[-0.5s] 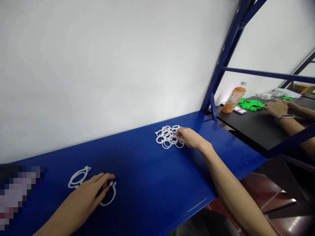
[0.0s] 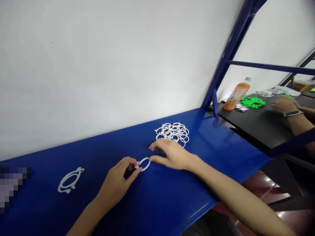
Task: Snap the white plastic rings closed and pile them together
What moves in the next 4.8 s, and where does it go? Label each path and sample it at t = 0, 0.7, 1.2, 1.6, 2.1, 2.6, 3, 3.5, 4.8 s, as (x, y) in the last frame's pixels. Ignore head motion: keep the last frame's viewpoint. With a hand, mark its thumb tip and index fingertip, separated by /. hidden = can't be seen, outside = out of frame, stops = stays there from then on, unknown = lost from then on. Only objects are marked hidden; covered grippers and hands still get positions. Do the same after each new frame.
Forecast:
white plastic ring: (143, 165) (145, 181) (180, 142) (180, 141) hidden hidden hidden hidden hidden
white plastic ring: (70, 180) (70, 180) (85, 174) (96, 169) (110, 163) (138, 171) (141, 179) (150, 157) hidden
white plastic ring: (68, 183) (68, 183) (86, 174) (99, 168) (113, 161) (122, 158) (122, 158) (122, 158) (140, 163)
left hand: (139, 166)/(135, 167) (137, 170)/(138, 179) (87, 160)/(88, 153) unknown
right hand: (152, 156)/(152, 150) (145, 176)/(147, 178) (174, 133)/(174, 134) (178, 135)/(178, 136) (165, 136)/(165, 136) (142, 167)/(138, 166) (145, 174)/(140, 173) (153, 151)/(147, 149) (143, 173)/(137, 153)

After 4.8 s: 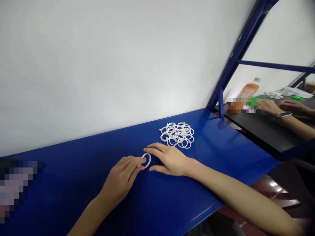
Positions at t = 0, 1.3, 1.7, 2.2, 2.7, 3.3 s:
white plastic ring: (146, 161) (161, 138) hidden hidden hidden hidden
left hand: (141, 166)/(145, 162) (138, 161)/(138, 152) (137, 160)/(136, 153) stops
right hand: (149, 171)/(143, 151) (161, 144)/(157, 132) (176, 129)/(175, 122) (166, 137)/(168, 124) (166, 136)/(171, 125) (166, 137)/(171, 128)

